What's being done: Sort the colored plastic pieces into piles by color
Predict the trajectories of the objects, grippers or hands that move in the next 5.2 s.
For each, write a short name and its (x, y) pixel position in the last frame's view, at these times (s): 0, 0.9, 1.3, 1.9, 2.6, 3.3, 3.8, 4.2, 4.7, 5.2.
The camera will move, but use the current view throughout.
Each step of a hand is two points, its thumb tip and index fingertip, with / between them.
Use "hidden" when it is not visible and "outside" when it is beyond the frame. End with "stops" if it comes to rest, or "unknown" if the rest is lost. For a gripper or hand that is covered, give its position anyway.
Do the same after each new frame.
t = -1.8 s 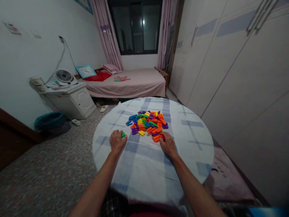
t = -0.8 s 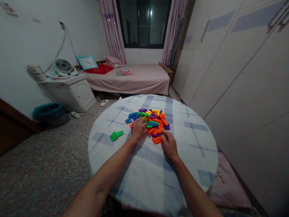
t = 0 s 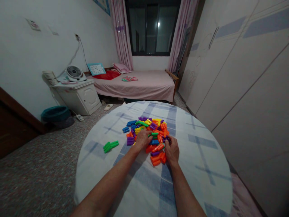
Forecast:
green plastic piece: (154, 134) (112, 139) (110, 139) (106, 140) (106, 140) (106, 140) (106, 140) hidden hidden hidden
bunch of green plastic pieces: hidden hidden hidden hidden hidden hidden (143, 129) (109, 130) (111, 138) (111, 142)
yellow plastic piece: hidden hidden hidden hidden hidden hidden hidden (115, 123) (114, 129) (113, 129)
left hand: (151, 136)/(153, 133) (111, 139)/(113, 135) (119, 135)/(120, 129) (144, 135)/(143, 131) (150, 136)/(148, 131) (148, 139)/(148, 134) (143, 132)/(145, 127) (112, 133)/(115, 126) (116, 139)/(116, 135) (115, 130)/(112, 130)

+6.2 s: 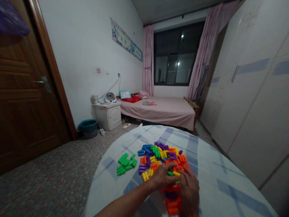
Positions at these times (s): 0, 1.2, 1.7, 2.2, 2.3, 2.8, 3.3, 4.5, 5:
yellow plastic piece: (177, 174) hidden (189, 179) stops
bunch of yellow plastic pieces: hidden (154, 175) (154, 175) (154, 175) (154, 175) (155, 174) (160, 172) (153, 169) (155, 181)
left hand: (178, 179)/(177, 166) (137, 158)/(137, 154) (170, 189)/(172, 190) (153, 182)/(151, 170) (155, 183)/(154, 170) (156, 177)/(155, 171) (161, 174)/(159, 171) (155, 173)/(153, 166) (160, 157)/(157, 147)

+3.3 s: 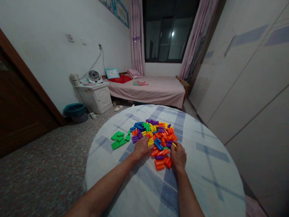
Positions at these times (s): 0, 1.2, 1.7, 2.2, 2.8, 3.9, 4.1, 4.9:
bunch of yellow plastic pieces: (150, 142) (144, 141) (146, 150) stops
bunch of green plastic pieces: (147, 127) (147, 127) (148, 127) (146, 128) (144, 129) (113, 129) (112, 131) (111, 139)
left hand: (152, 145)/(150, 142) (146, 144)/(145, 139) (151, 131)/(148, 123) (149, 131)/(149, 125) (146, 129)/(148, 125) (117, 127)/(118, 127) (114, 132)/(116, 133) (151, 146)/(153, 143)

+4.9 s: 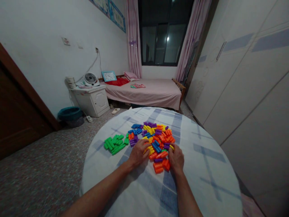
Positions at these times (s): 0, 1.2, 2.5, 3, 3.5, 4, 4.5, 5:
blue plastic piece: (156, 146) (138, 131) hidden hidden hidden hidden hidden hidden
bunch of blue plastic pieces: (136, 127) (136, 127) (136, 125) (135, 125) (135, 118) (131, 121) (125, 115) (125, 115)
left hand: (149, 148)/(152, 146) (137, 133)/(137, 131) (141, 133)/(142, 129) (142, 134)/(144, 128) (135, 123)/(135, 118) (133, 128)/(134, 121) (134, 128)/(138, 124) (141, 130)/(145, 128)

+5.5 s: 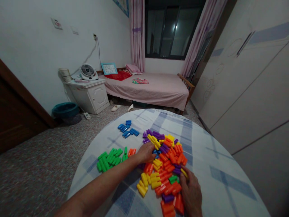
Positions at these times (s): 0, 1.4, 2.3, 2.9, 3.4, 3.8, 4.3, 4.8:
blue plastic piece: (156, 154) (173, 167) (141, 144) (126, 134) stops
orange plastic piece: (132, 153) (132, 153) (132, 153) (140, 149) hidden hidden hidden hidden
bunch of purple plastic pieces: (137, 162) (137, 162) (137, 162) (137, 162) (137, 162) (145, 161) (148, 161) (152, 162)
left hand: (154, 155)/(157, 151) (173, 172)/(172, 166) (131, 137)/(133, 133) (141, 153)/(145, 146) (162, 163)/(167, 153) (147, 167)/(148, 158) (157, 151)/(159, 149) (151, 144)/(153, 145)

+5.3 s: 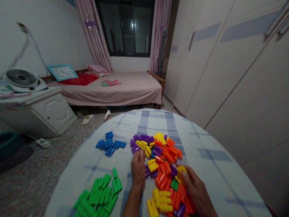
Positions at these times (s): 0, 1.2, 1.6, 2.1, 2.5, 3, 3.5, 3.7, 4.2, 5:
yellow plastic piece: (182, 171) (177, 131) stops
purple plastic piece: (165, 137) (165, 137) (165, 137) (167, 136) (164, 137) (161, 135) (148, 146) (142, 147) (127, 146) (129, 145)
yellow plastic piece: hidden hidden (168, 140) (170, 138) (168, 138) (166, 134) (154, 144) (168, 132) stops
yellow plastic piece: hidden hidden (163, 139) (163, 139) (163, 139) (163, 139) (163, 139) (163, 139) (163, 139) (173, 131)
left hand: (142, 151)/(146, 151) (141, 150)/(144, 149) (137, 150)/(136, 145) (140, 149)/(140, 145) (141, 149)/(140, 145) (145, 151)/(143, 144) (149, 151)/(151, 149) (144, 151)/(145, 151) (132, 148)/(133, 148) (134, 148)/(135, 150)
right hand: (182, 171)/(178, 166) (176, 135)/(173, 135) (170, 138)/(168, 136) (170, 141)/(168, 135) (170, 137)/(169, 134) (168, 136)/(169, 133) (156, 146)/(158, 144) (169, 134)/(171, 133) (170, 138)/(168, 135) (175, 135)/(175, 133)

